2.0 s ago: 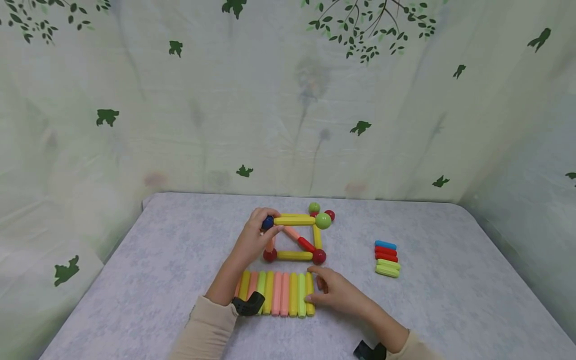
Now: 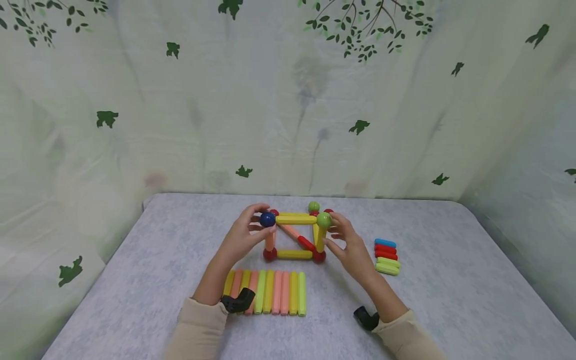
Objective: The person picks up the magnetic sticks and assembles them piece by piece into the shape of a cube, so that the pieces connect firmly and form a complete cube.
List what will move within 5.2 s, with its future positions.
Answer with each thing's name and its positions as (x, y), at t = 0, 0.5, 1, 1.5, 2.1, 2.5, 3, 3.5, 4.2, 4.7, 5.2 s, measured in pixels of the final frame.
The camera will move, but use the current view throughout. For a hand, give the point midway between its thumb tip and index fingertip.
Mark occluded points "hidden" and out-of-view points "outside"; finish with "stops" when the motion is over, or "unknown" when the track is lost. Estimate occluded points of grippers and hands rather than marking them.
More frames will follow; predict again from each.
long yellow magnetic stick: (229, 283) (229, 283) (217, 291) (225, 263) (246, 258) (282, 246) (280, 245) (287, 251) (286, 245) (288, 238) (289, 235)
short lime magnetic stick: (387, 269) (387, 269) (384, 273) (327, 256) (305, 248) (304, 249) (304, 249) (305, 249) (304, 250) hidden hidden
left hand: (264, 218) (228, 257) (224, 276) (217, 252) (233, 254) (266, 243) (275, 238) (287, 249) (282, 242) (272, 226) (270, 223)
right hand: (319, 227) (362, 258) (370, 275) (317, 258) (294, 250) (294, 250) (294, 251) (293, 251) (287, 248) (288, 246) (289, 243)

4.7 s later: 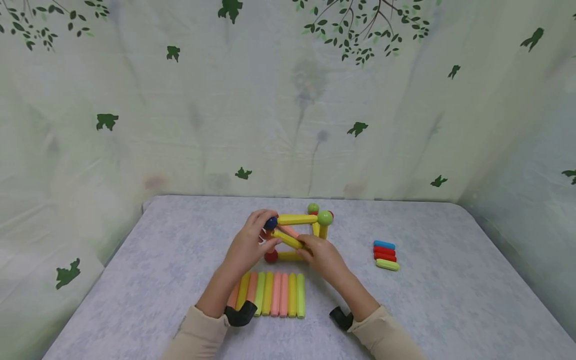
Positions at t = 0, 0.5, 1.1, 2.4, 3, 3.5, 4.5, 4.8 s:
long yellow magnetic stick: (323, 233) (323, 233) (321, 238) (295, 247) (294, 251) (290, 249) (281, 244) (281, 244)
long yellow magnetic stick: (287, 239) (289, 236) (290, 237) (276, 219) hidden hidden hidden hidden
short lime magnetic stick: hidden hidden (309, 249) (285, 246) hidden hidden hidden hidden
long lime magnetic stick: (301, 296) (301, 296) (301, 296) (301, 296) (301, 296) (301, 296) (304, 303) (307, 286)
left hand: (272, 228) (269, 224) (267, 224) (256, 193) (297, 229) (280, 223) (277, 223) (275, 223)
right hand: (287, 247) (289, 244) (312, 218) (294, 225) (315, 240) (315, 252) (296, 296) (302, 284)

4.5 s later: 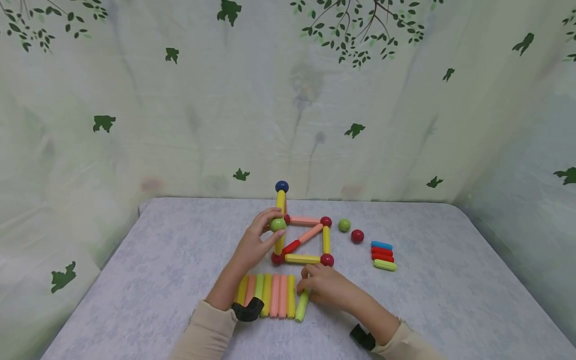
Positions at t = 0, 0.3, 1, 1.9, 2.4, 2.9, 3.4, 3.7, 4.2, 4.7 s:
long lime magnetic stick: (302, 304) (306, 287) (305, 227) stops
red magnetic ball: (357, 236) (357, 236) (357, 236) (359, 236) (353, 233) (332, 226) stops
long yellow magnetic stick: (292, 297) (292, 297) (292, 297) (292, 297) (292, 297) (292, 297) (292, 297) (292, 297) (291, 297) (304, 302)
right hand: (294, 296) (301, 284) (299, 228) (341, 228) (340, 231) (324, 225) (325, 228) (293, 268) (281, 290) (287, 285)

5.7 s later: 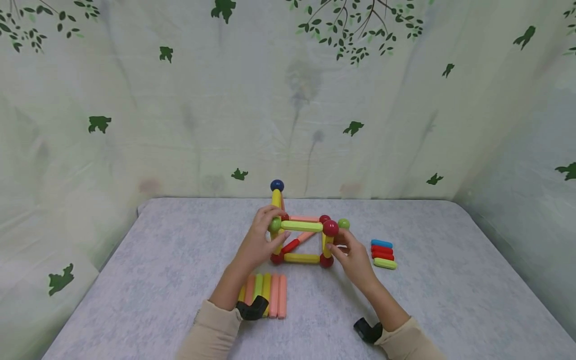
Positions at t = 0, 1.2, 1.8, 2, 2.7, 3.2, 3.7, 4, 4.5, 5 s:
long pink magnetic stick: hidden (232, 297) (225, 299) (222, 288) (240, 260) (263, 262) (294, 250) (298, 250) (290, 257) (297, 255)
short lime magnetic stick: (384, 263) (384, 263) (384, 269) (373, 264) (318, 255) stops
left hand: (278, 225) (238, 257) (229, 284) (225, 271) (227, 255) (249, 258) (279, 250) (284, 248) (291, 251) (296, 253)
right hand: (320, 237) (361, 251) (370, 270) (360, 265) (306, 257) stops

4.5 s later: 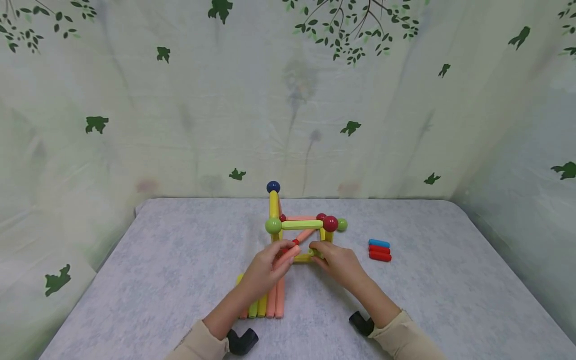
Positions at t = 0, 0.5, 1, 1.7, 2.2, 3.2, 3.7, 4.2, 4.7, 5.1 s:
magnetic stick-and-ball frame: (299, 235) (299, 235) (299, 235) (300, 233) (301, 234) (302, 234) (301, 230) (300, 224) stops
long lime magnetic stick: (302, 225) (302, 225) (302, 225) (302, 225) (302, 225) (307, 224) (302, 219) (291, 216) (285, 210) (286, 210)
red magnetic ball: (330, 224) (330, 224) (330, 224) (330, 224) (330, 224) (334, 221) (329, 225) (310, 233) stops
long yellow magnetic stick: (328, 237) (328, 237) (328, 237) (328, 237) (328, 237) (332, 242) (326, 247) (307, 255) stops
long pink magnetic stick: (287, 257) (294, 255) (296, 250) (299, 243) (299, 240) (299, 240) (294, 234) (286, 227) hidden hidden
short lime magnetic stick: (314, 253) (313, 253) (315, 254) hidden hidden (319, 252) (313, 250) (297, 250) hidden hidden
left hand: (288, 251) (294, 253) (293, 250) (273, 230) (275, 227) (275, 227) (270, 216) (266, 199) (299, 229) (302, 234)
right hand: (303, 255) (302, 255) (297, 256) (299, 252) (299, 249) (321, 225) (317, 227) (299, 235) (319, 236) (321, 246)

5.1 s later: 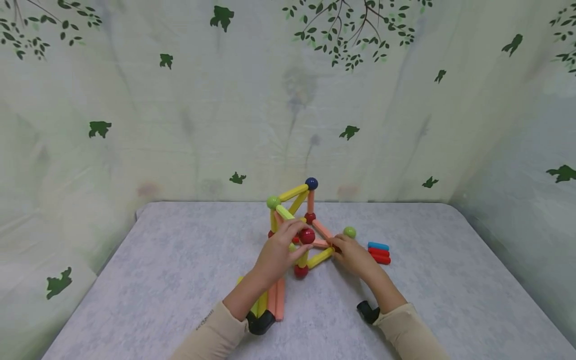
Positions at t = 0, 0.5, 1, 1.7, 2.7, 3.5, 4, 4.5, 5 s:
long yellow magnetic stick: (298, 202) (313, 199) stops
long lime magnetic stick: (285, 213) (286, 205) (286, 206) (285, 201) stops
red magnetic ball: (307, 236) (286, 226) stops
long yellow magnetic stick: (303, 257) (287, 248) (285, 248) stops
long pink magnetic stick: (280, 299) (280, 299) (280, 299) (279, 295) (311, 229) (309, 224) stops
green magnetic ball: (349, 233) (349, 233) (349, 233) (349, 233) (349, 233) (349, 233) (345, 231) (340, 222) (332, 225)
left hand: (301, 236) (281, 226) (279, 227) (278, 225) (279, 226) (289, 227) stops
right hand: (321, 248) (321, 257) (314, 262) (274, 292) (306, 232) (315, 219) (335, 225) (333, 219) (328, 224)

